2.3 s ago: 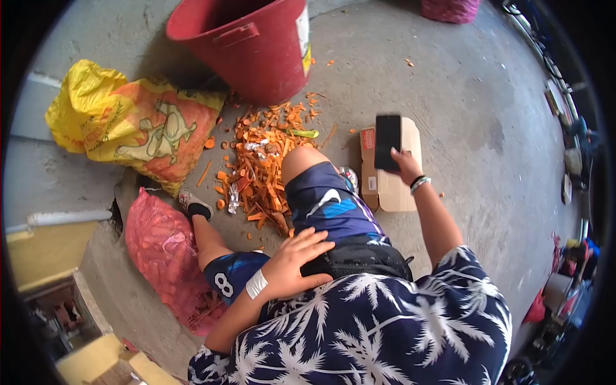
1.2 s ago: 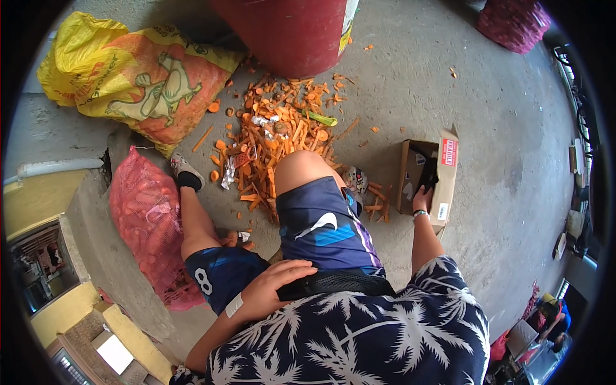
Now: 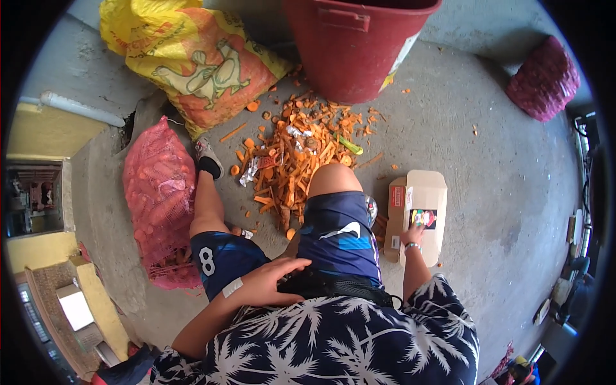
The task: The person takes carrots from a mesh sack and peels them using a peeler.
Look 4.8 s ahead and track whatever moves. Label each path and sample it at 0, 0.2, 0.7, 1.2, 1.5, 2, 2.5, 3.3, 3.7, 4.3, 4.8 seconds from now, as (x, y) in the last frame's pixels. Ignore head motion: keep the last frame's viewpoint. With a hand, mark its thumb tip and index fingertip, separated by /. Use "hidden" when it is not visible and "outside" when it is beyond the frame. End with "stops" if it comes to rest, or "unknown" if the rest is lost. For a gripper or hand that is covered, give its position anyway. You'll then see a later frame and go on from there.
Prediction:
black smartphone with colorful back: (424, 219) (413, 248) stops
small cardboard box: (416, 214) (375, 192) stops
yellow-green utility knife: (349, 145) (349, 145) (349, 145) (349, 145) (349, 145) (349, 145) (349, 145) (253, 143) (265, 156) (303, 194) (302, 219)
orange plastic peeler: (267, 162) (267, 162) (267, 162) (267, 162) (267, 162) (267, 162) (267, 162) (267, 162) (252, 143) (278, 209) (280, 225)
left hand: (298, 300)/(310, 262) (283, 309)/(299, 274) (284, 311)/(290, 291) (283, 312)/(277, 302) (277, 312)/(274, 302) (320, 316)/(326, 309) (180, 202)/(186, 201) (180, 206)/(183, 207) (181, 204)/(184, 204) (219, 240)/(222, 239) (203, 254)/(204, 255)
right hand: (401, 230)/(415, 221) (422, 240)/(425, 236) (346, 312)/(308, 301) (339, 310)/(334, 303) (391, 342)/(392, 341) (363, 347)/(377, 319) (380, 148)/(381, 143) (289, 161)/(287, 156) (283, 167)/(286, 160) (343, 198)/(342, 187) (347, 208)/(345, 201)

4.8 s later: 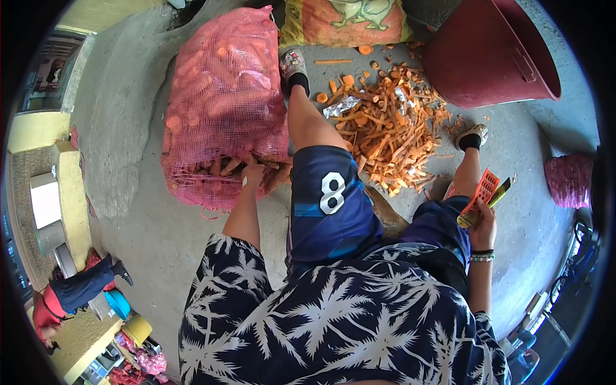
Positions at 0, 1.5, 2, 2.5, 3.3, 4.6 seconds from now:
yellow-green utility knife: (495, 197) (511, 183) (501, 172) (512, 188) (489, 186) (471, 184)
orange plastic peeler: (482, 193) (575, 260) hidden hidden (529, 325) hidden
large carrot: hidden (403, 114) (446, 95) (450, 182) (404, 120) (443, 175)
left hand: (263, 166)/(263, 168) (386, 98)/(416, 120) (438, 75)/(446, 84) (431, 164)/(444, 166) (428, 150)/(422, 135) (449, 189)/(445, 184)
right hand: (481, 201)/(480, 195) (498, 179)/(495, 171) (479, 170)/(472, 166) (499, 178)/(485, 174) (478, 191)/(473, 172) (469, 193)/(478, 168)

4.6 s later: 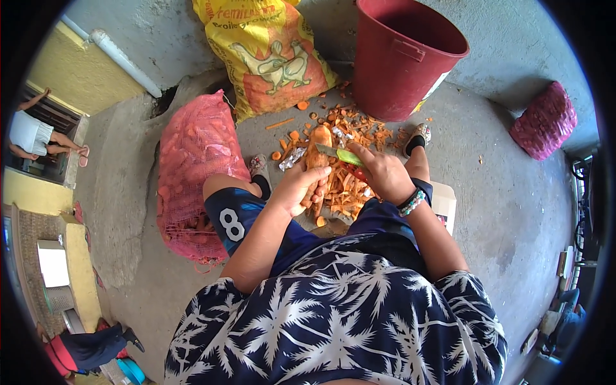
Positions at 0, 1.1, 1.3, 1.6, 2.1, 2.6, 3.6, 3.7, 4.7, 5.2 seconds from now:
yellow-green utility knife: (346, 156) (349, 147) (339, 151) (336, 154) (325, 158) (362, 140) (345, 147) (343, 148) (401, 139) (351, 100)
orange plastic peeler: (360, 174) (357, 174) (348, 173) (340, 175) (330, 174) (358, 168) (347, 172) (345, 172) (373, 147) (320, 123)
large carrot: (319, 162) (284, 143) (292, 150) (300, 160) (294, 175) (297, 149) (296, 155) (296, 156) (310, 139) (310, 147)
left hand: (328, 169)/(327, 168) (295, 152)/(290, 137) (307, 163)/(302, 153) (312, 174)/(307, 164) (306, 189)/(305, 185) (320, 162)/(298, 133) (299, 181)/(293, 163) (297, 182)/(290, 164) (293, 131)/(318, 131) (273, 132)/(311, 127)
right hand: (360, 167)/(354, 143) (353, 161)/(350, 148) (346, 165)/(347, 150) (342, 166)/(341, 153) (326, 164)/(327, 159) (356, 148)/(343, 162) (338, 157)/(342, 158) (337, 158)/(341, 158) (372, 145)/(370, 141) (319, 115)/(323, 103)

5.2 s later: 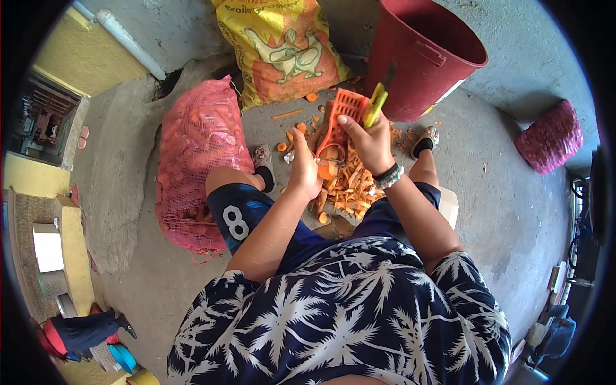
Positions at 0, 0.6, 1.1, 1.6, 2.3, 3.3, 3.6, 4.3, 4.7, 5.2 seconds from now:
yellow-green utility knife: (376, 103) (371, 100) (365, 108) (395, 90) (369, 145) (392, 106) (376, 119) (394, 106) (386, 102) (415, 106)
orange plastic peeler: (342, 123) (338, 119) (334, 123) (361, 96) (346, 153) (360, 106) (343, 125) (366, 108) (358, 107) (390, 104)
large carrot: (326, 146) (319, 131) (310, 136) (306, 141) (297, 130) (323, 156) (321, 156) (323, 154) (331, 153) (329, 155)
left hand: (289, 127)/(329, 125) (299, 123)/(321, 125) (293, 129)/(317, 134) (296, 127)/(316, 133) (287, 127)/(294, 113) (325, 171)/(324, 172) (319, 168)/(315, 173) (323, 172)/(321, 171) (327, 172)/(337, 168) (322, 172)/(337, 169)
right hand: (342, 115)/(346, 102) (334, 117)/(341, 98) (332, 119)/(342, 99) (358, 95)/(363, 88) (351, 145)/(343, 139) (365, 105)/(371, 99) (347, 117)/(356, 106) (361, 109)/(367, 102) (367, 102)/(372, 99) (388, 100)/(394, 96)

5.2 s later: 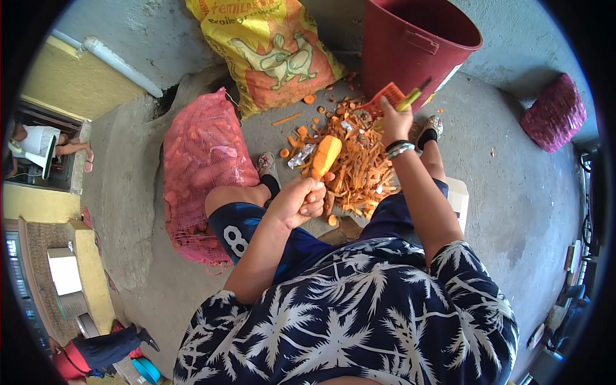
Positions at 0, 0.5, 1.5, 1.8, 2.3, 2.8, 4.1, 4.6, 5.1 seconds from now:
yellow-green utility knife: (408, 100) (417, 104) (386, 118) (366, 126) (349, 130) (408, 114) (410, 98) (409, 96) (377, 121)
orange plastic peeler: (382, 101) (389, 99) (360, 120) (358, 138) (330, 144) (381, 113) (379, 98) (379, 97) (349, 127)
large carrot: (323, 164) (320, 170) (323, 169) (329, 172) (303, 151) (313, 154) (318, 153) (320, 163) (318, 172)
left hand: (318, 183)/(333, 178) (302, 170)/(323, 191) (300, 178)/(320, 200) (326, 194)/(315, 174) (289, 152)/(293, 141) (320, 167)/(320, 148) (322, 175)/(320, 151) (324, 188)/(308, 165) (323, 187)/(311, 167)
right hand: (380, 98)/(385, 93) (389, 95)/(392, 95) (362, 118)/(363, 115) (359, 131)/(363, 122) (328, 150)/(329, 137) (383, 108)/(383, 106) (374, 99)/(377, 92) (374, 101)/(381, 93) (354, 119)/(362, 109)

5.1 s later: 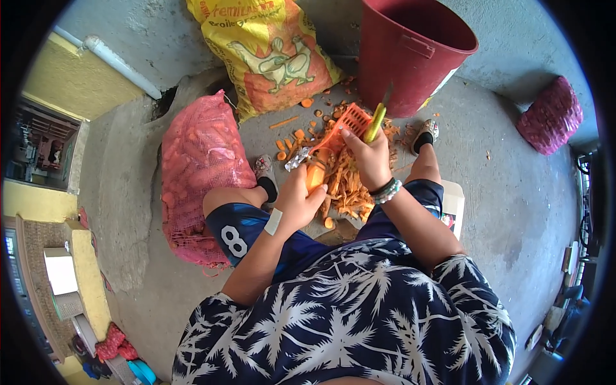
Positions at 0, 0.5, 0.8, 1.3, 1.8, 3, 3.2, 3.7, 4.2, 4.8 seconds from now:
yellow-green utility knife: (375, 122) (382, 127) (424, 107) (417, 110) (413, 116) (370, 114) (387, 99) (376, 124) (400, 106) (414, 95)
orange plastic peeler: (347, 128) (350, 133) (396, 104) (390, 107) (382, 116) (339, 130) (354, 104) (343, 133) (366, 110) (381, 96)
large carrot: (317, 171) (314, 167) (317, 163) (315, 163) (309, 157) (319, 144) (320, 160) (316, 157) (316, 161) (324, 165)
left hand: (321, 187)/(310, 167) (316, 181)/(305, 161) (310, 182)/(302, 164) (306, 182)/(297, 165) (306, 169)/(315, 164) (306, 146)/(322, 136) (308, 155)/(325, 145) (303, 152)/(322, 156) (312, 161)/(327, 162) (326, 186)/(329, 170)
right hand: (353, 120)/(361, 110) (352, 131)/(358, 122) (388, 106)/(398, 104) (384, 112)/(392, 107) (382, 116)/(384, 111) (339, 130)/(344, 113) (356, 104)/(363, 92) (343, 135)/(348, 120) (371, 106)/(374, 101) (382, 96)/(390, 89)

